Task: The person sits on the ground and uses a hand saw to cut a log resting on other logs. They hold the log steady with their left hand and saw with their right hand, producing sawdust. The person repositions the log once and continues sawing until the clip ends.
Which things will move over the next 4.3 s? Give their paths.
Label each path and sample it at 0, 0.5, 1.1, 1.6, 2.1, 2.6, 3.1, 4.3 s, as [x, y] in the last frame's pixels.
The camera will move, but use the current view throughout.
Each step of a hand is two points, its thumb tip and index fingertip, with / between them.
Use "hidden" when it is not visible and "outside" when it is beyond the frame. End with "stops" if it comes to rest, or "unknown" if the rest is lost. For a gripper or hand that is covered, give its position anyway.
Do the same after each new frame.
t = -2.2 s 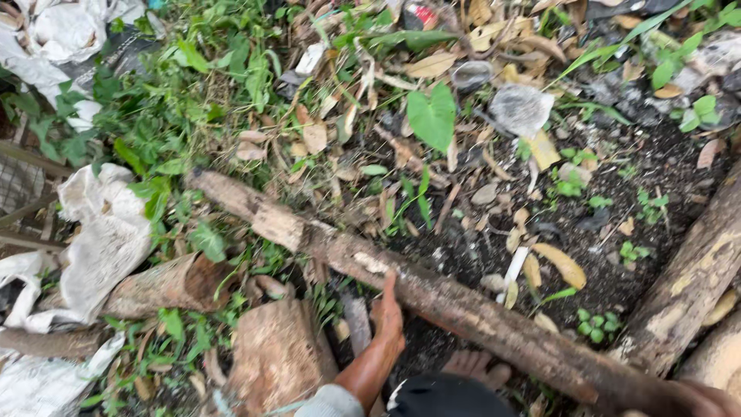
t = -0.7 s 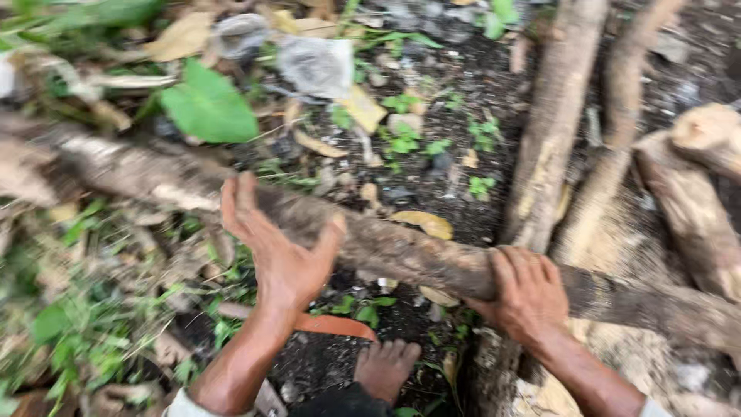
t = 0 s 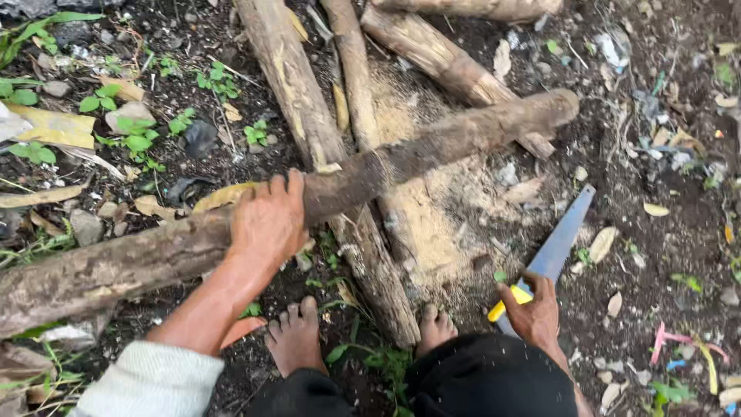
long thick log: [208, 237] [225, 251] [249, 236] [234, 256] [245, 252] [245, 242] [253, 254] [245, 243]
hand saw with yellow handle: [546, 264] [563, 276] [591, 288] [535, 286] [481, 273] [487, 303] [463, 247] [451, 208]
left hand: [309, 239]/[285, 176] [337, 249]/[321, 196] [341, 253]/[317, 198] [350, 247]/[328, 194] [363, 251]/[333, 193] [358, 249]/[330, 189] [357, 259]/[334, 194] [353, 255]/[336, 194]
right hand: [493, 281]/[523, 266] [510, 324]/[518, 305] [542, 344]/[549, 328] [506, 345]/[509, 339] [460, 301]/[461, 286] [494, 342]/[492, 330] [480, 298]/[479, 305] [442, 252]/[447, 262]

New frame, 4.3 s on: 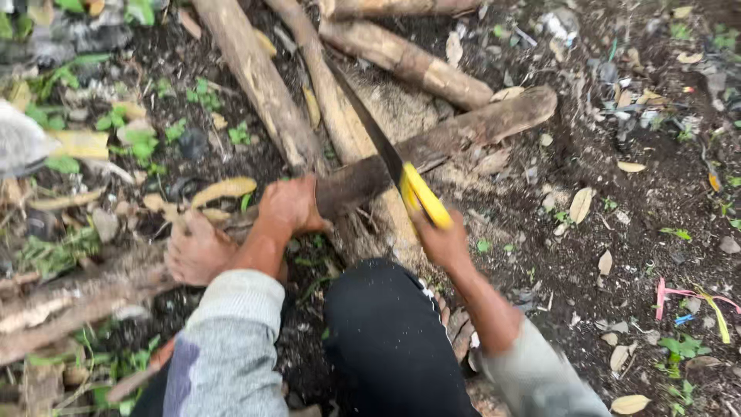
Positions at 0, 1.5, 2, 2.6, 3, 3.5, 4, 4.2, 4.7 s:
long thick log: [237, 226] [237, 215] [239, 219] [241, 216] [239, 219] [237, 222] [231, 244] [239, 250] [246, 250]
hand saw with yellow handle: [391, 160] [425, 229] [429, 231] [441, 266] [421, 233] [433, 254] [402, 179] [400, 176] [417, 189]
left hand: [333, 229]/[313, 178] [339, 227]/[309, 167] [336, 219]/[312, 171] [339, 218]/[312, 162] [336, 219]/[308, 173] [338, 216]/[308, 167] [348, 242]/[319, 186] [342, 236]/[313, 197] [342, 247]/[314, 198]
right hand: [409, 215]/[418, 226] [440, 281]/[443, 274] [444, 282]/[445, 282] [447, 297]/[454, 268] [433, 284]/[440, 284] [443, 292]/[444, 283] [410, 226]/[418, 236] [414, 229]/[429, 242] [433, 249]/[440, 251]

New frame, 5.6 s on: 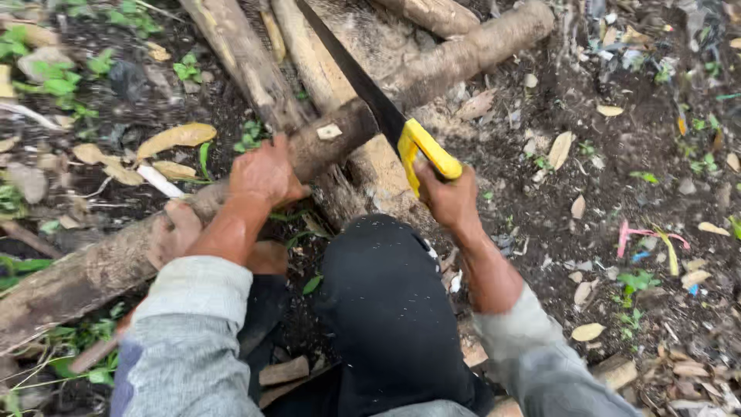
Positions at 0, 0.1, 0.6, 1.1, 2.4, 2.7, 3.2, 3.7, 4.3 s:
long thick log: [208, 203] [212, 205] [209, 201] [205, 203] [187, 197] [198, 208] [212, 222] [217, 223] [197, 228]
hand saw with yellow handle: [386, 114] [392, 141] [402, 150] [404, 158] [378, 119] [378, 124] [396, 165] [448, 219] [383, 129]
left hand: [311, 192]/[280, 147] [306, 190]/[279, 146] [309, 188]/[274, 139] [306, 187]/[274, 137] [296, 185]/[257, 137] [297, 191]/[264, 148] [305, 204]/[273, 147] stops
right hand: [414, 181]/[420, 188] [417, 215]/[432, 222] [430, 217]/[433, 218] [432, 219]/[435, 231] [411, 174]/[416, 172] [411, 191]/[422, 198] [418, 221]/[422, 215] [477, 264]/[477, 242] [414, 184]/[421, 192]

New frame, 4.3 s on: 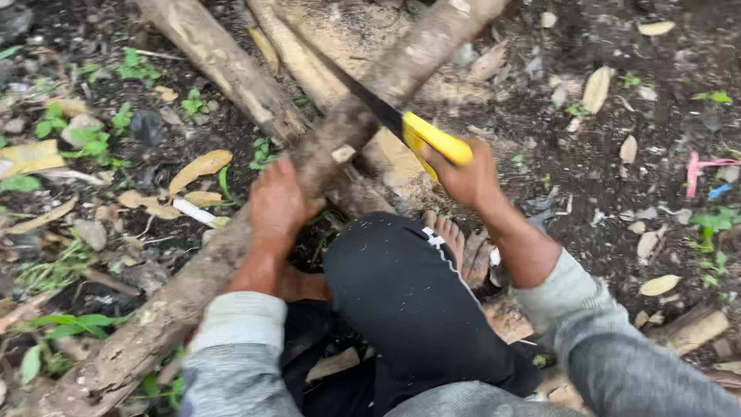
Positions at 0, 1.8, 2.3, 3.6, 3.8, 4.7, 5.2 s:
long thick log: [232, 243] [236, 238] [229, 240] [232, 240] [240, 249] [239, 266] [277, 250]
hand saw with yellow handle: [384, 114] [381, 108] [381, 105] [381, 118] [391, 127] [576, 156] [559, 169]
left hand: [328, 200]/[285, 151] [325, 201]/[287, 158] [325, 203]/[287, 166] [333, 195]/[299, 158] [338, 207]/[304, 170] [312, 251]/[272, 201] [312, 260]/[262, 230]
right hand: [426, 163]/[437, 169] [456, 154]/[448, 161] [439, 159]/[445, 166] [409, 157]/[416, 160] [430, 181]/[439, 180] [516, 205]/[546, 191] unknown

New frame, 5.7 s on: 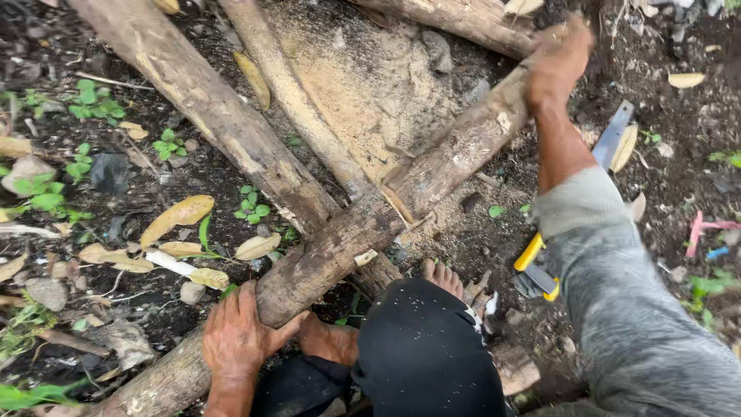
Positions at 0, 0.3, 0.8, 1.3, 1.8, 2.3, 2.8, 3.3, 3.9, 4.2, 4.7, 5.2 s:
long thick log: [261, 307] [242, 307] [214, 337] [210, 339] [199, 346] [149, 358] [246, 298] [249, 291] [210, 258] [196, 254] [235, 243] [272, 239]
hand saw with yellow handle: [600, 156] [600, 156] [600, 156] [600, 156] [600, 156] [600, 156] [600, 156] [600, 156] [600, 156] [600, 156] [600, 156] [581, 223]
short log piece: [475, 137] [477, 128] [639, 121] [534, 80] [396, 27] stops
left hand: [301, 315]/[244, 279] [306, 312]/[249, 276] [306, 305]/[251, 270] [309, 296]/[255, 257] [295, 310]/[255, 253] [246, 326]/[212, 266] [396, 203]/[395, 141] [302, 316]/[262, 242] [192, 279]/[169, 244] [203, 292]/[160, 219] [375, 217]/[335, 135] [401, 231]/[355, 169]
right hand: outside [542, 31]/[557, 24] [671, 136]/outside unknown

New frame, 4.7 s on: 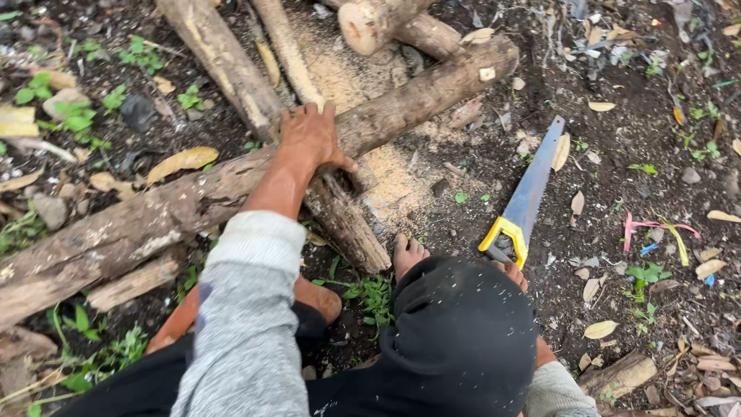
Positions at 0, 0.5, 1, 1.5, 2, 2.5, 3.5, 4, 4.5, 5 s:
long thick log: [237, 185] [268, 191] [260, 197] [249, 205] [224, 201] [245, 203] [279, 191] [255, 190] [278, 158] [270, 157]
hand saw with yellow handle: [524, 203] [539, 197] [566, 245] [542, 222] [461, 207] [451, 215] [439, 187] [481, 232] [539, 205] [544, 198]
short log piece: [384, 16] [384, 16] [384, 16] [384, 16] [384, 16] [384, 16] [384, 16] [384, 16] [384, 16] outside
left hand: [359, 174]/[331, 108] [380, 195]/[344, 146] [394, 160]/[347, 155] [395, 150]/[348, 164] [391, 176]/[379, 140] [404, 165]/[365, 134] [385, 192]/[356, 145] [362, 189]/[340, 136] [298, 195]/[263, 126] [279, 202]/[234, 132]
right hand: [458, 249]/[473, 232] [465, 265]/[496, 229] [539, 282]/[546, 275] [542, 310]/[549, 300] [496, 265]/[504, 255] [476, 270]/[482, 264] [461, 249]/[464, 251] [507, 300]/[502, 300] [460, 231]/[506, 205] [384, 14]/[399, 14]

